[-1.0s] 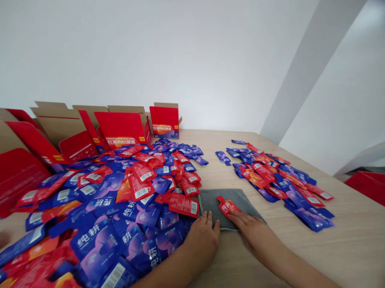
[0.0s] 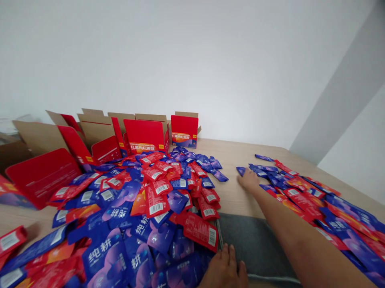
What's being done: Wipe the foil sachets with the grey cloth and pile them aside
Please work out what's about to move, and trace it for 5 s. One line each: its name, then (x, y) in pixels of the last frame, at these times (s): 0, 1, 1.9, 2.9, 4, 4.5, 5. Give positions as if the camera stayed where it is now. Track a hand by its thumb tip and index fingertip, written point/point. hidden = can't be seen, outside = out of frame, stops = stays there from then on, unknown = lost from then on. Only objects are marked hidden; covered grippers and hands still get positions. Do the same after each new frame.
blue foil sachet: (242, 171) (244, 235) (250, 227) (255, 238) (252, 237) (242, 231) (251, 219)
left hand: (240, 271)/(238, 260) (241, 281)/(241, 260) (260, 246)/(247, 216) (252, 241)/(247, 226) (269, 267)/(253, 233) (232, 229)/(237, 209) (269, 257)/(252, 225)
right hand: (240, 175)/(244, 170) (251, 232)/(237, 216) (261, 219)/(251, 208) (271, 215)/(259, 209) (283, 217)/(264, 209) (281, 219)/(264, 213) (272, 221)/(259, 212)

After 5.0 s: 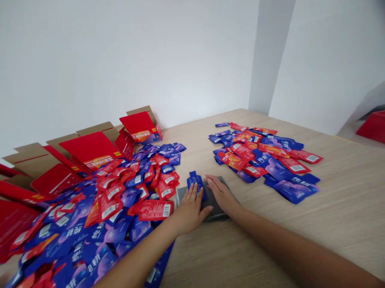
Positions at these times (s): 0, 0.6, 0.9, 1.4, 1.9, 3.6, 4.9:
blue foil sachet: (196, 185) (186, 168) (192, 180) (194, 174) (201, 200) hidden hidden
left hand: (211, 207)/(203, 189) (184, 176)/(187, 168) (188, 190)/(187, 186) (201, 183)/(204, 176) (201, 217)/(209, 203) unknown
right hand: (208, 180)/(203, 176) (211, 179)/(206, 175) (211, 178)/(206, 175) (211, 178)/(207, 173) (212, 177)/(208, 172) (207, 183)/(203, 176) (217, 184)/(210, 173)

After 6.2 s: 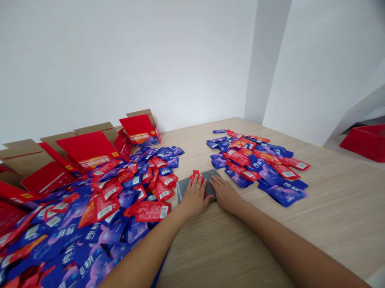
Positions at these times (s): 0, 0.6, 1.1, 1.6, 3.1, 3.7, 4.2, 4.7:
grey cloth: (206, 186) (206, 186) (206, 186) (206, 186) (206, 186) (205, 189) (222, 190) (201, 180)
red foil sachet: (197, 182) (194, 190) (194, 182) (190, 184) (101, 171) hidden hidden hidden
blue foil sachet: (239, 178) (239, 178) (239, 178) (239, 178) (240, 176) (227, 171) (206, 191) (222, 208)
left hand: (211, 195)/(207, 180) (195, 206)/(201, 191) (197, 193)/(202, 182) (192, 190)/(193, 179) (99, 171)/(98, 163) (191, 190)/(188, 181) (203, 176)/(207, 179) (214, 210)/(225, 208)
right hand: (217, 190)/(209, 180) (218, 190)/(209, 180) (216, 189)/(210, 180) (215, 189)/(209, 180) (234, 174)/(235, 169) (229, 165)/(227, 168) (209, 181)/(210, 189) (213, 173)/(208, 180)

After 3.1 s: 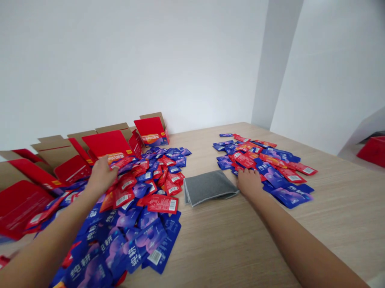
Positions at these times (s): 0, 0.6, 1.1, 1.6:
grey cloth: (209, 186) (212, 187) (228, 187) (208, 177)
blue foil sachet: (245, 178) (233, 171) (213, 188) (227, 203)
left hand: (120, 163)/(119, 157) (197, 188)/(195, 179) (210, 174)/(213, 178) (219, 204)/(230, 202)
right hand: (240, 175)/(240, 171) (235, 165)/(233, 169) (215, 179)/(216, 187) (220, 172)/(214, 178)

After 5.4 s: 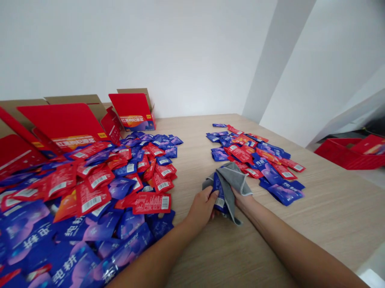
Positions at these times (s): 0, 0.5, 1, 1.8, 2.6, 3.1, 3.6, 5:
grey cloth: (232, 184) hidden hidden (212, 191) (228, 171) (227, 176) (220, 178) (214, 186)
blue foil sachet: (219, 196) (209, 181) (194, 186) (213, 180) (214, 187) (209, 182) (205, 187) (218, 178)
left hand: (219, 191)/(217, 201) (202, 179)/(202, 187) (199, 187)/(202, 182) (199, 186)/(205, 180) (206, 202)/(212, 179) (201, 187)/(203, 175) (199, 187)/(203, 181) (201, 191)/(206, 186)

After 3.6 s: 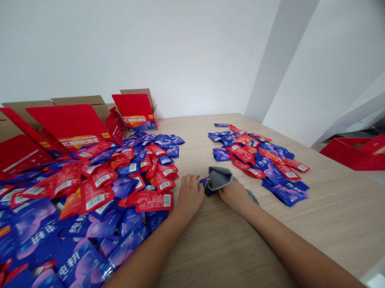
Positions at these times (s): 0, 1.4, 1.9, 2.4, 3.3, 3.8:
grey cloth: (221, 178) (216, 186) (223, 175) (222, 177) (219, 179) hidden
blue foil sachet: (207, 186) (220, 178) (208, 189) (211, 186) (209, 194) (140, 141)
left hand: (200, 187)/(204, 181) (203, 191)/(207, 186) (205, 189)/(207, 187) (210, 185)/(206, 187) (204, 177)/(201, 180) (147, 140)/(143, 139)
right hand: (220, 184)/(216, 181) (215, 190)/(213, 188) (220, 184)/(217, 180) unknown

